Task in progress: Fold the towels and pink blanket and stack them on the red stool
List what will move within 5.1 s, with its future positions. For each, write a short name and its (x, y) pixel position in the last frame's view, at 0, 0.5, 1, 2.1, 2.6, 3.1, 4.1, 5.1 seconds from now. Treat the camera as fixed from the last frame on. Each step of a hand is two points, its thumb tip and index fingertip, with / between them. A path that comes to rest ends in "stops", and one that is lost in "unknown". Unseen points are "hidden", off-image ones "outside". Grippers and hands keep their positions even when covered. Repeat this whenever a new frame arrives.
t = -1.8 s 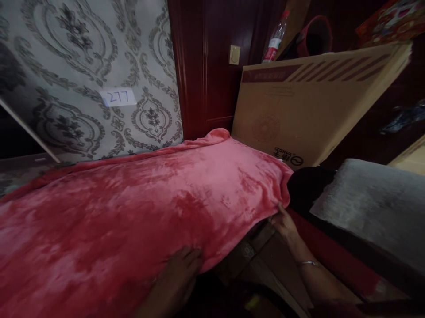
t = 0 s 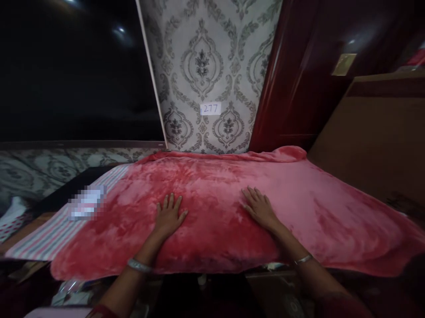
pink plush blanket: (214, 210) (214, 210) (214, 210) (211, 195) (209, 194) (208, 196) (225, 204) (231, 209)
left hand: (185, 211)/(179, 197) (169, 196)/(163, 188) (141, 188)/(134, 184) (139, 184)/(138, 182) (123, 183)/(120, 187) (125, 176)/(124, 175) (91, 149)/(96, 150) (64, 130)/(67, 131)

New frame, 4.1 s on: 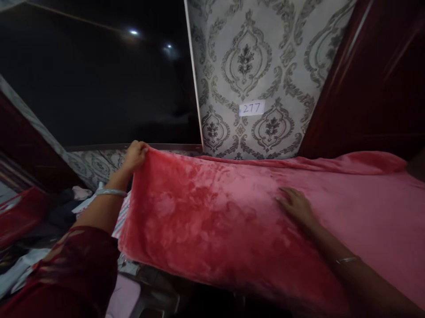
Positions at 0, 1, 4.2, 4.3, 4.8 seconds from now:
pink plush blanket: (276, 223) (281, 230) (271, 201) (274, 202) (281, 204)
left hand: (146, 150)/(149, 150) (129, 135)/(132, 136) (175, 209)/(167, 208) (175, 211)/(168, 211) (165, 210)/(160, 212)
right hand: (276, 197)/(277, 189) (252, 184)/(251, 184) (282, 240)/(271, 228) (283, 236)/(271, 226) (282, 248)/(274, 228)

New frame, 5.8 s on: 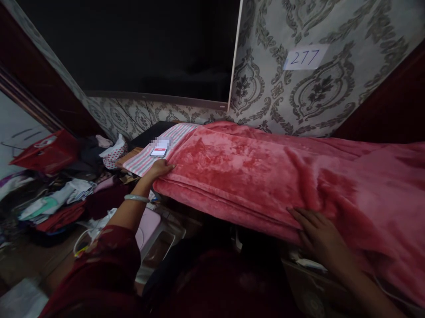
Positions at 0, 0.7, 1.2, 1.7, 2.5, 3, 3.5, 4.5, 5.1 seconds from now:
pink plush blanket: (292, 184) (295, 183) (286, 183) (274, 178) (262, 173) (259, 168) (254, 161) (261, 163) (268, 162)
right hand: (301, 227)/(288, 210) (293, 223)/(284, 213) (285, 160)/(281, 154) (277, 151)/(279, 150) (268, 146)/(268, 143) (299, 173)/(293, 160) outside outside outside

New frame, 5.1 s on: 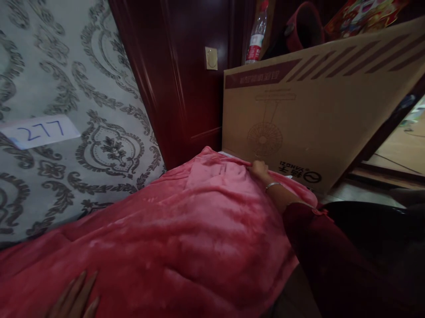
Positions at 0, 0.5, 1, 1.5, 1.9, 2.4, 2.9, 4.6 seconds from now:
pink plush blanket: (136, 256) (127, 277) hidden outside outside outside outside hidden
right hand: (247, 167)/(249, 167) (263, 108)/(262, 113) unknown

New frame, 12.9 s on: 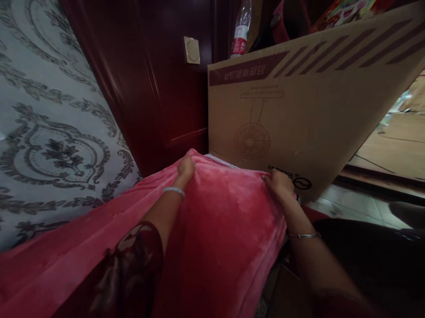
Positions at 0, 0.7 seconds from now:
pink plush blanket: (179, 265) (170, 272)
right hand: (262, 178)/(266, 178) (259, 185)/(264, 187)

